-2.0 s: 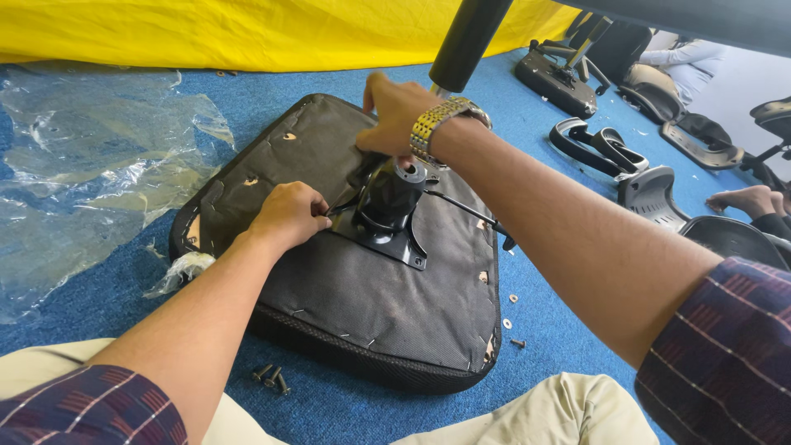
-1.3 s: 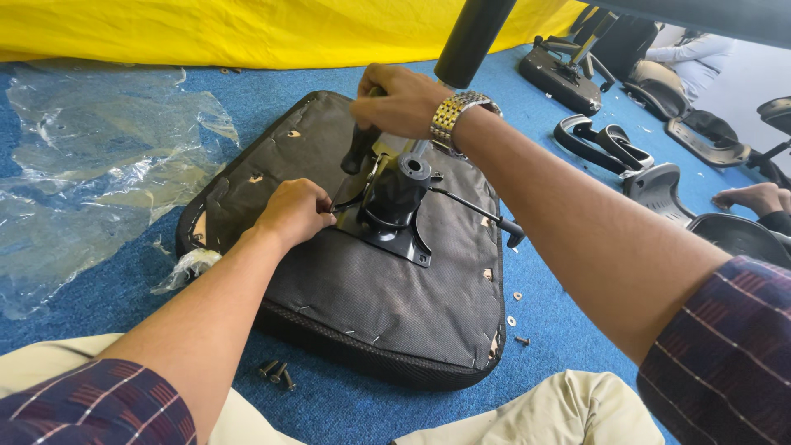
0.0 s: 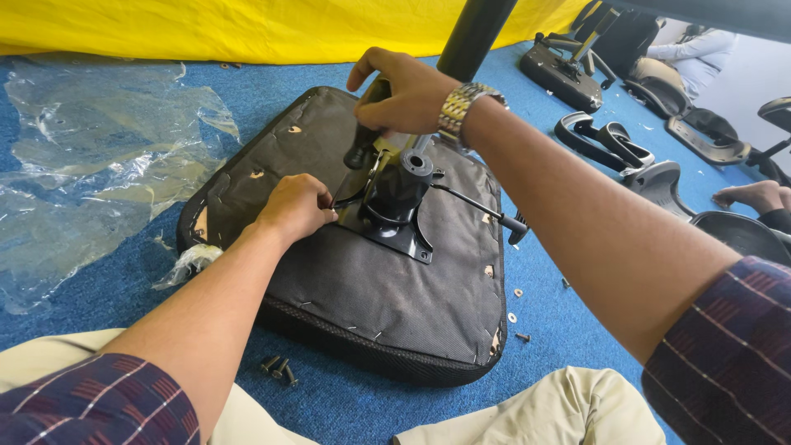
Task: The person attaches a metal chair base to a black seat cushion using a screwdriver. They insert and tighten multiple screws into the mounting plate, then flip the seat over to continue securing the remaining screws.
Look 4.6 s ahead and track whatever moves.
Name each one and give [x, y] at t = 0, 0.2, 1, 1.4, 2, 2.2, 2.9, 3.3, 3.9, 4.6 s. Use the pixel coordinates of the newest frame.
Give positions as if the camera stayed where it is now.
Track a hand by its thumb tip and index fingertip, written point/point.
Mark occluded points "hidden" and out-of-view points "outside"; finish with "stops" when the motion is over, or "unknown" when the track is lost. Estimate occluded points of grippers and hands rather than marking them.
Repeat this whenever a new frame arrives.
right hand: [352, 113]/[350, 91] [367, 106]/[392, 100] [363, 111]/[372, 100] [366, 119]/[366, 93] [364, 102]/[367, 85] [353, 121]/[345, 74] [352, 122]/[347, 77] [360, 118]/[357, 74] [356, 103]/[370, 58] [357, 77]/[370, 61]

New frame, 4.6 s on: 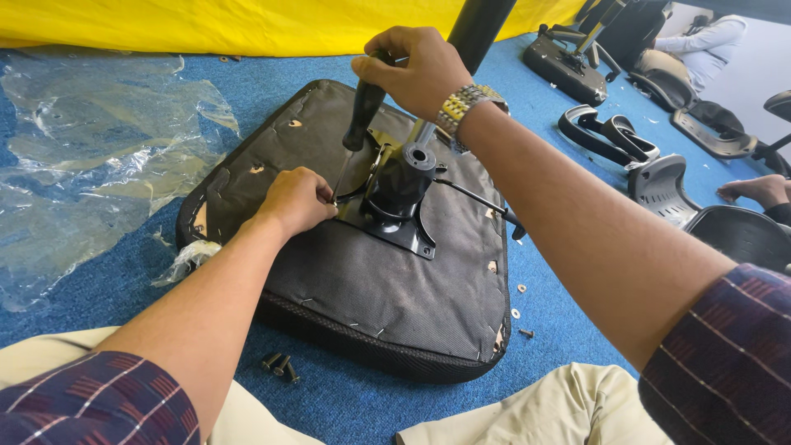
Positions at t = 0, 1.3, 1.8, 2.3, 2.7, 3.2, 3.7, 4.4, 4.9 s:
right hand: [362, 69]/[375, 53] [358, 78]/[347, 45] [352, 75]/[360, 52] [346, 78]/[356, 58] [345, 84]/[346, 57] [351, 93]/[351, 74] [356, 115]/[347, 63] [357, 117]/[337, 50] [360, 110]/[367, 81]

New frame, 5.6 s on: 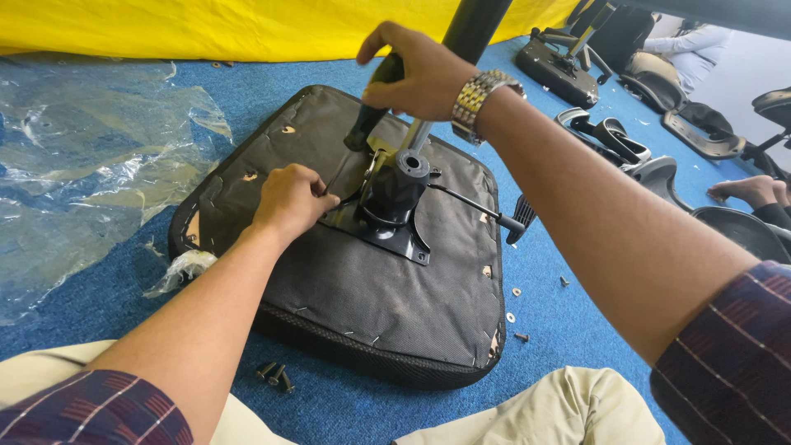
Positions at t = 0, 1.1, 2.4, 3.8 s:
black-handled screwdriver: [360, 136] [404, 221] [391, 284] [391, 284]
chair base with column and mounting plate: [452, 67] [452, 67] [450, 76] [495, 52]
dark metal screw: [330, 194] hidden hidden [130, 281]
left hand: [337, 203]/[322, 197] [127, 264]/[137, 261] [230, 175]/[224, 162] [352, 203]/[375, 167]
right hand: [367, 98]/[368, 61] [461, 202]/[461, 214] [428, 88]/[452, 85] [473, 54]/[477, 65]

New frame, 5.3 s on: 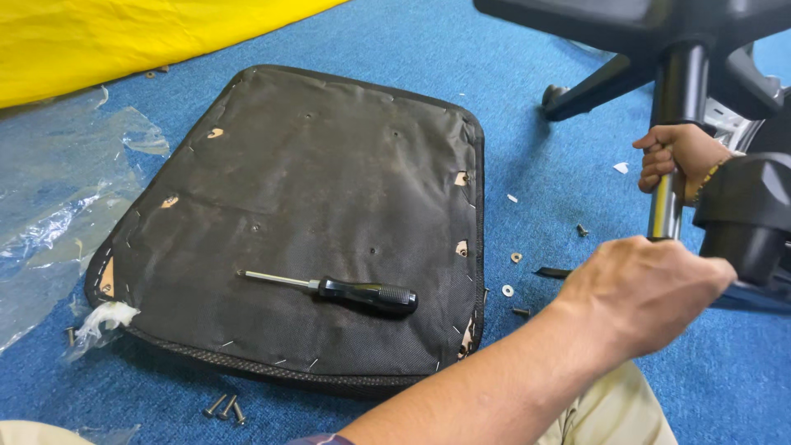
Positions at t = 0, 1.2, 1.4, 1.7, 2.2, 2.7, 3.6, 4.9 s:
black-handled screwdriver: [331, 288] [331, 288] [329, 285] [464, 220] [458, 228] [470, 233] [498, 259] [475, 263]
chair base with column and mounting plate: [677, 126] [676, 164] stops
black seat cushion: [315, 222] [315, 222] [333, 216] [329, 221] [324, 220] [325, 210] [328, 221] [327, 222]
left hand: [691, 277]/[690, 286] [278, 238]/[284, 208] [136, 222]/[107, 199] [144, 228]/[116, 244] [146, 257]/[88, 272] [147, 246]/[137, 261] [132, 266]/[117, 285] [173, 293]/[71, 260]
right hand: [634, 143]/[668, 141] [481, 266]/[483, 250] [325, 319]/[355, 267] [436, 259]/[462, 275] [447, 258]/[476, 268] [461, 264]/[485, 275] [463, 299]/[489, 291] [457, 307]/[489, 290]

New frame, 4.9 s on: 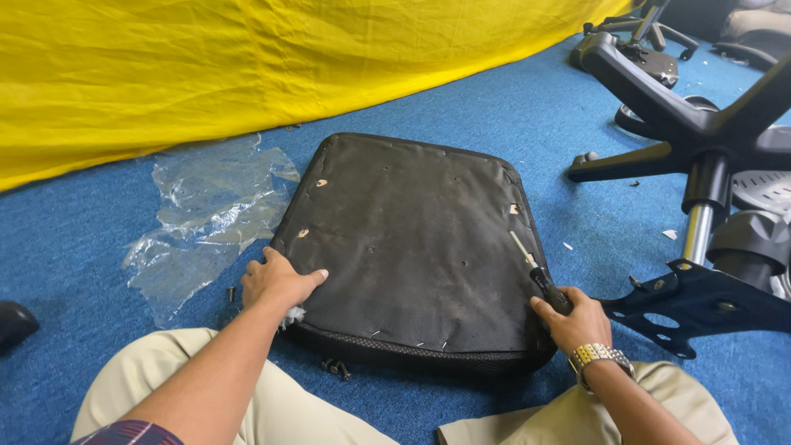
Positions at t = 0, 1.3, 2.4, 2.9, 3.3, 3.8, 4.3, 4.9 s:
black-handled screwdriver: [540, 276] [428, 306] [433, 318] stops
chair base with column and mounting plate: [704, 204] [704, 204] [704, 204] [707, 196] [748, 139] [532, 64] [413, 70] [429, 84]
black seat cushion: [410, 245] [408, 246] [399, 259] stops
left hand: [325, 276]/[259, 250] [324, 276]/[280, 245] [398, 243]/[375, 208] [674, 261]/[689, 284] [690, 276]/[679, 263] [434, 233]/[434, 201] [356, 224]/[360, 197] [366, 208]/[370, 207]
right hand: [533, 302]/[556, 293] [449, 331]/[453, 301] [747, 174]/[776, 185] [672, 203]/[687, 212] [707, 149]/[727, 158] [494, 67]/[506, 75] [382, 74]/[392, 77] [399, 88]/[412, 90]

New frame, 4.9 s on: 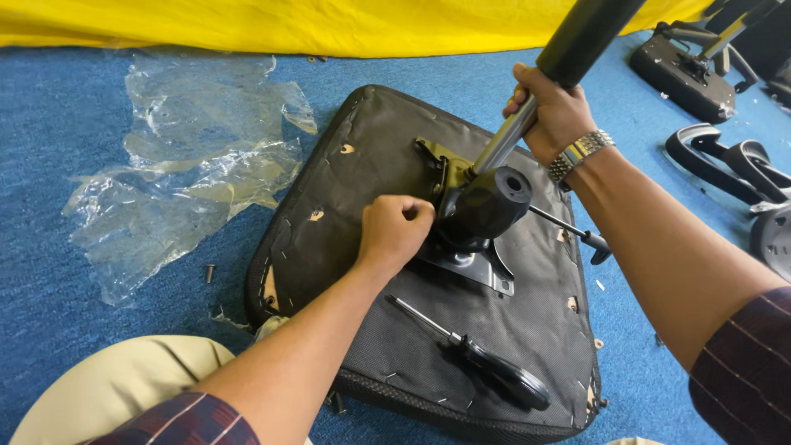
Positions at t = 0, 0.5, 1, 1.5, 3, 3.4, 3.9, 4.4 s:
chair base with column and mounting plate: [556, 75] [558, 103] [556, 96] [556, 100] [556, 98] [558, 100] stops
left hand: [424, 208]/[426, 205] [398, 281]/[399, 244] [401, 277]/[409, 247] [403, 278]/[411, 249] [396, 278]/[396, 257] [398, 277]/[398, 257] [402, 276]/[403, 253] [400, 274]/[401, 250]
right hand: [517, 69]/[530, 77] [548, 169]/[561, 153] [505, 324]/[526, 297] [507, 314]/[521, 293] [516, 323]/[523, 301] [517, 321]/[524, 300] stops

